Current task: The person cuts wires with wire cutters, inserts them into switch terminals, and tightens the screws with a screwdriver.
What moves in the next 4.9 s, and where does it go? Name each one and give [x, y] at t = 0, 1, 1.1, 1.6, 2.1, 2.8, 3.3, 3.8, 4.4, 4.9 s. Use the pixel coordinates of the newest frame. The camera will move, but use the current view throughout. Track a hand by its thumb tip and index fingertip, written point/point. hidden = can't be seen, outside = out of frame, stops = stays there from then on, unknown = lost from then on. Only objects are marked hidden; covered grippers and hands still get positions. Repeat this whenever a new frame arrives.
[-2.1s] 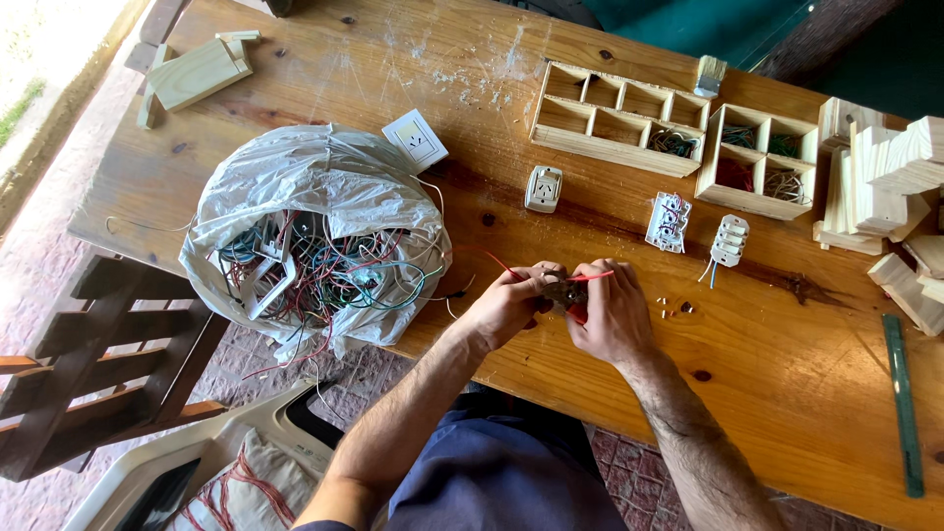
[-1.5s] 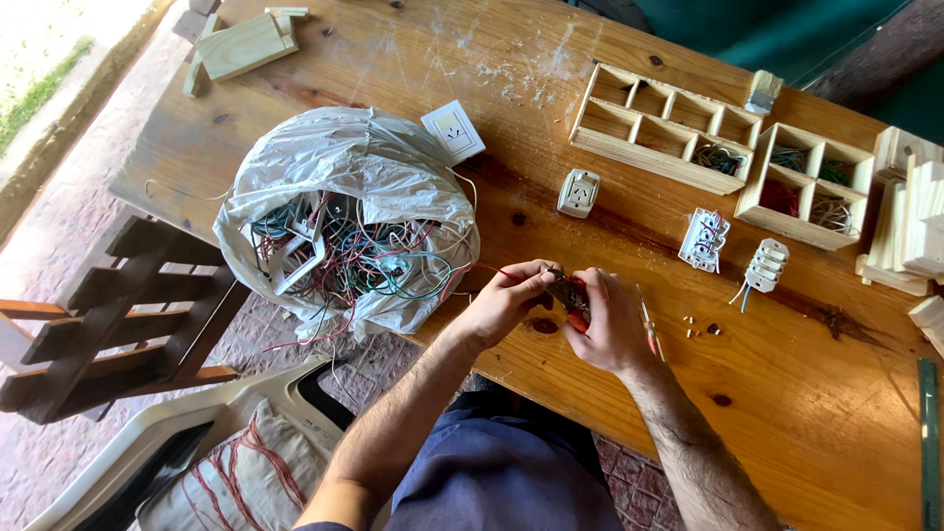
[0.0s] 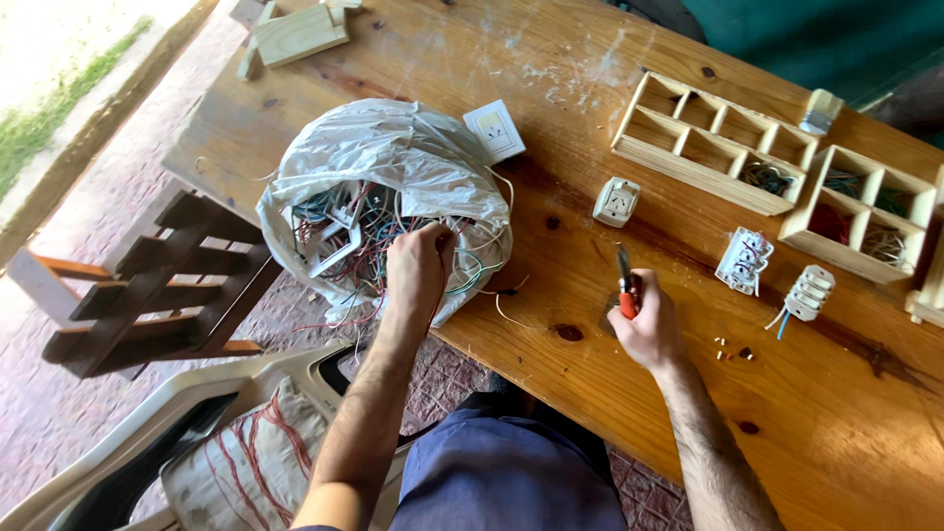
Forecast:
red-handled wire cutters: [627, 289] [546, 271] [537, 271] [648, 299] [723, 370] [689, 358] [676, 350] stops
long red wire: [443, 258] [434, 210] [443, 206] stops
left hand: [453, 240]/[454, 240] [419, 246]/[407, 240] [442, 254]/[431, 244] [590, 284]/[585, 272] [593, 262]/[599, 258] [662, 319]/[664, 298] [652, 319]/[646, 296] [662, 326]/[661, 311] [663, 321]/[670, 317] [664, 317]/[671, 319]
right hand: [622, 312]/[629, 286] [541, 294]/[542, 268] [530, 293]/[532, 265] [637, 314]/[649, 294] [711, 380]/[737, 372] [671, 358]/[680, 352] [659, 352]/[667, 348] [665, 361]/[672, 354] [662, 358]/[674, 353] [656, 354]/[671, 349]

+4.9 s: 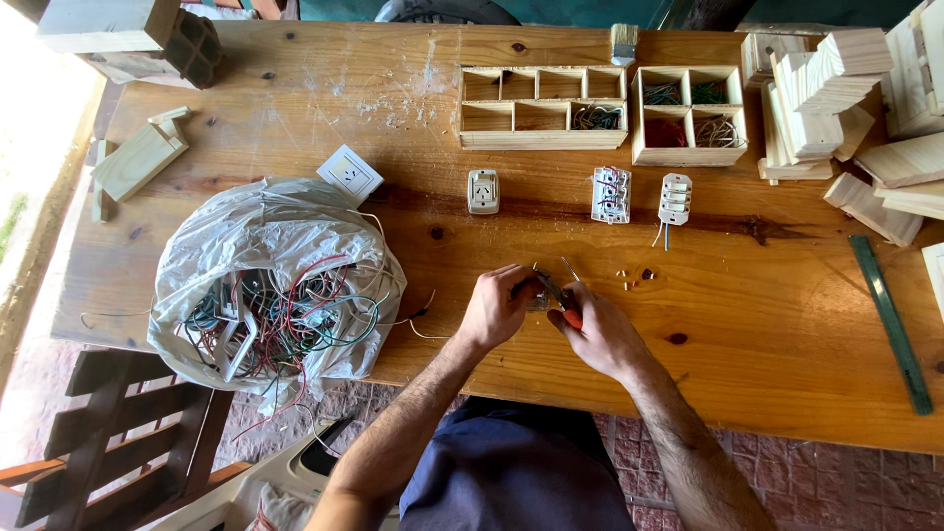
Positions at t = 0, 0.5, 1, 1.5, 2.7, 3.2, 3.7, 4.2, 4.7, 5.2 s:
red-handled wire cutters: [565, 305] [560, 304] [562, 305] [559, 310] [556, 304] [557, 305] [558, 312] [559, 309] [568, 297] [602, 306]
short red wire piece: hidden hidden hidden [528, 297] hidden [531, 289] [536, 284] [529, 278] [527, 275] [500, 269]
left hand: [538, 281]/[545, 280] [537, 279]/[539, 282] [537, 286]/[537, 275] [527, 289]/[527, 304] [536, 294]/[536, 281] [526, 289]/[535, 303] [530, 282]/[541, 297] [534, 270]/[547, 291] [531, 271]/[541, 288] [500, 271]/[506, 278]
right hand: [553, 316]/[563, 305] [553, 316]/[559, 301] [558, 315]/[561, 296] [543, 313]/[544, 297] [549, 308]/[548, 290] [553, 309]/[547, 293] [529, 312]/[533, 314] [540, 312]/[551, 318] [543, 304]/[546, 304] [603, 319]/[623, 304]

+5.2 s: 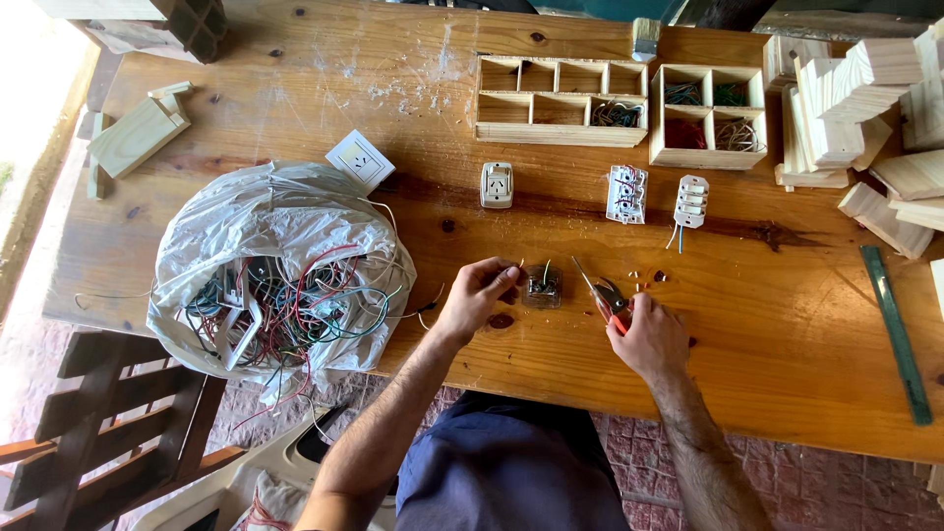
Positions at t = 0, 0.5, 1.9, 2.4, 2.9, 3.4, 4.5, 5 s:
red-handled wire cutters: [614, 307] [647, 313] [667, 315] stops
short red wire piece: [518, 267] [514, 273] [560, 295] [563, 279] [565, 281] [567, 283] [572, 301] [589, 300]
left hand: [517, 268]/[523, 275] [518, 277]/[519, 278] [555, 299]/[555, 299] [562, 282]/[557, 279] [564, 282]/[553, 280] [561, 284]/[558, 283] [569, 302]/[564, 298] [586, 303]/[588, 302]
right hand: [614, 320]/[635, 305] [627, 322]/[661, 294] [561, 299]/[563, 299] [568, 282]/[569, 285] [571, 281]/[569, 286] [574, 281]/[571, 286] [581, 306]/[580, 297] [594, 293]/[592, 287]

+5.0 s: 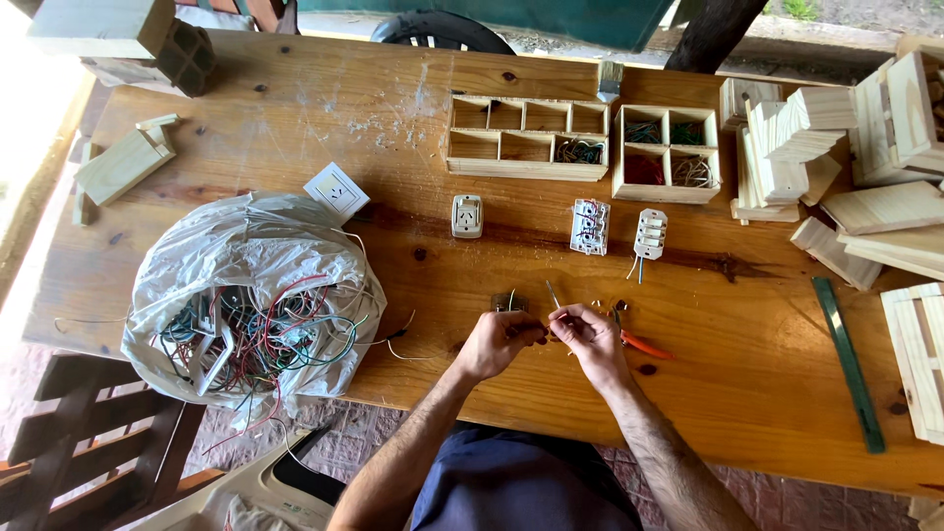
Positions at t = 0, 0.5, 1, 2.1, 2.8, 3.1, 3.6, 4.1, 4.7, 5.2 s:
short red wire piece: [547, 329] [555, 318] [569, 306] [555, 307] [572, 297] [575, 303] [581, 307] [596, 319] [602, 332] [601, 331]
black switch with green wire: [509, 307] [509, 307] [512, 311] [519, 316] [536, 313] [539, 316] [547, 317] [555, 323] [563, 331] [562, 329]
left hand: [544, 332]/[546, 330] [534, 325]/[533, 321] [499, 323]/[509, 286] [534, 336]/[523, 280] [558, 331]/[541, 283] [567, 332]/[554, 300] [563, 332]/[562, 296] [582, 346]/[571, 304] [586, 353]/[581, 310] [584, 349]/[579, 307]
right hand: [553, 322]/[551, 316] [560, 315]/[557, 309] [570, 304]/[569, 301] [552, 309]/[548, 302] [567, 304]/[568, 293] [567, 305]/[568, 296] [571, 307]/[571, 301] [588, 318]/[590, 314] [597, 333]/[598, 327] [591, 330]/[592, 326]

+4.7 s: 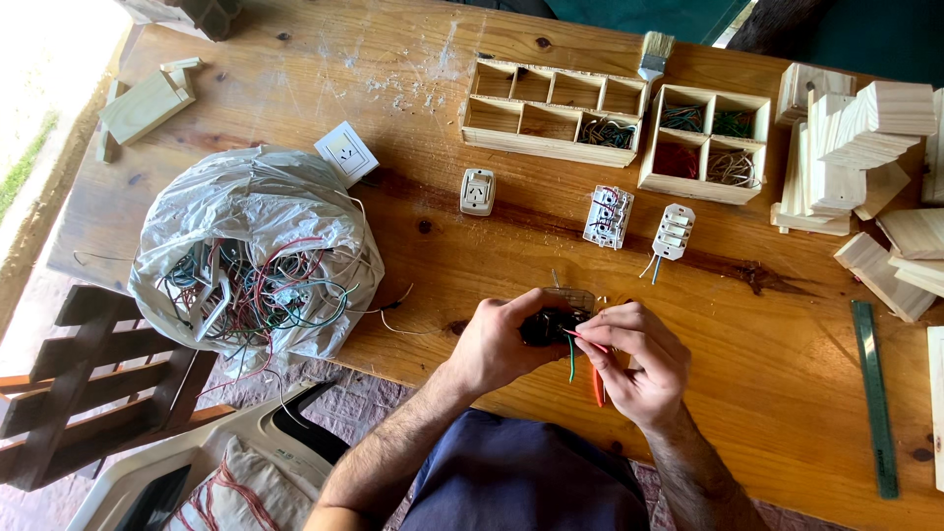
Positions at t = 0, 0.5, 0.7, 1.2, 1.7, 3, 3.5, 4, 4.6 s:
short red wire piece: [583, 338] [581, 336] [582, 337] [583, 341] [588, 350] [582, 341] [581, 328] [586, 324] [578, 319]
left hand: [571, 354]/[571, 308] [569, 349]/[569, 305] [567, 346]/[566, 303] [562, 340]/[562, 303] [563, 342]/[567, 303] [581, 374]/[576, 323] [580, 367]/[566, 330] [579, 369]/[560, 338] [578, 358]/[559, 326]
right hand: [577, 338]/[579, 331] [571, 334]/[572, 329] [572, 330]/[573, 327] [567, 332]/[569, 328] [562, 338]/[571, 334] [580, 342]/[578, 337] [574, 323]/[575, 324] [571, 322]/[584, 331] [563, 326]/[561, 319]

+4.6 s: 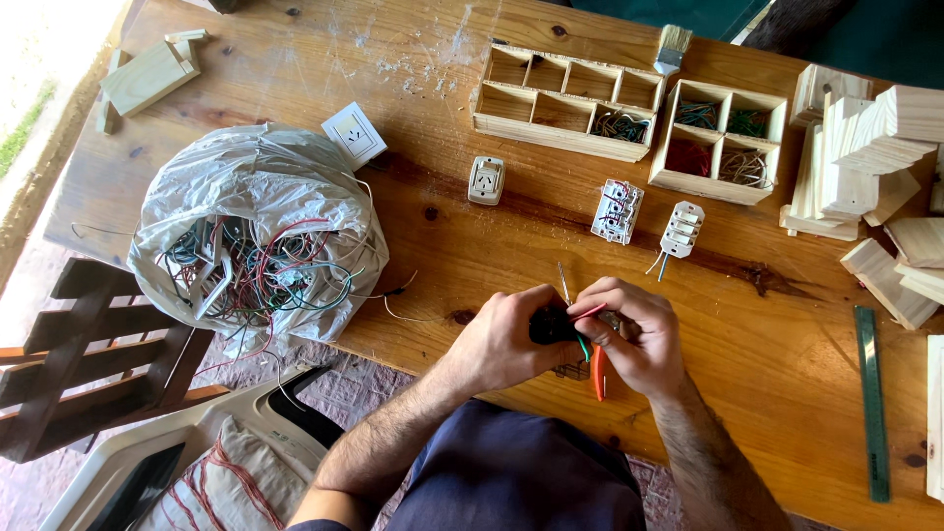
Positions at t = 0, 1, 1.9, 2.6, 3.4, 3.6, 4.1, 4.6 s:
short red wire piece: [588, 313] [588, 312] [595, 340] [563, 333] [562, 304] [555, 299] [539, 314] [544, 292]
black switch with green wire: [553, 326] [553, 322] [559, 325] [550, 319] [549, 298] [544, 292] [531, 293] [531, 287]
thin red-handled screwdriver: [565, 283] [565, 283] [565, 283] [565, 283] [565, 283] [565, 283] [598, 319] [654, 317]
left hand: [587, 352]/[566, 319] [571, 349]/[563, 313] [575, 344]/[573, 301] [575, 344]/[569, 301] [569, 328]/[567, 281] [566, 323]/[553, 274] [566, 331]/[551, 270] [552, 318]/[550, 244]
right hand: [574, 319]/[571, 312] [571, 323]/[572, 311] [575, 337]/[581, 321] [634, 300]/[637, 291] [624, 338]/[631, 327] [608, 330]/[618, 319] [572, 323]/[583, 317] [643, 323]/[645, 316]

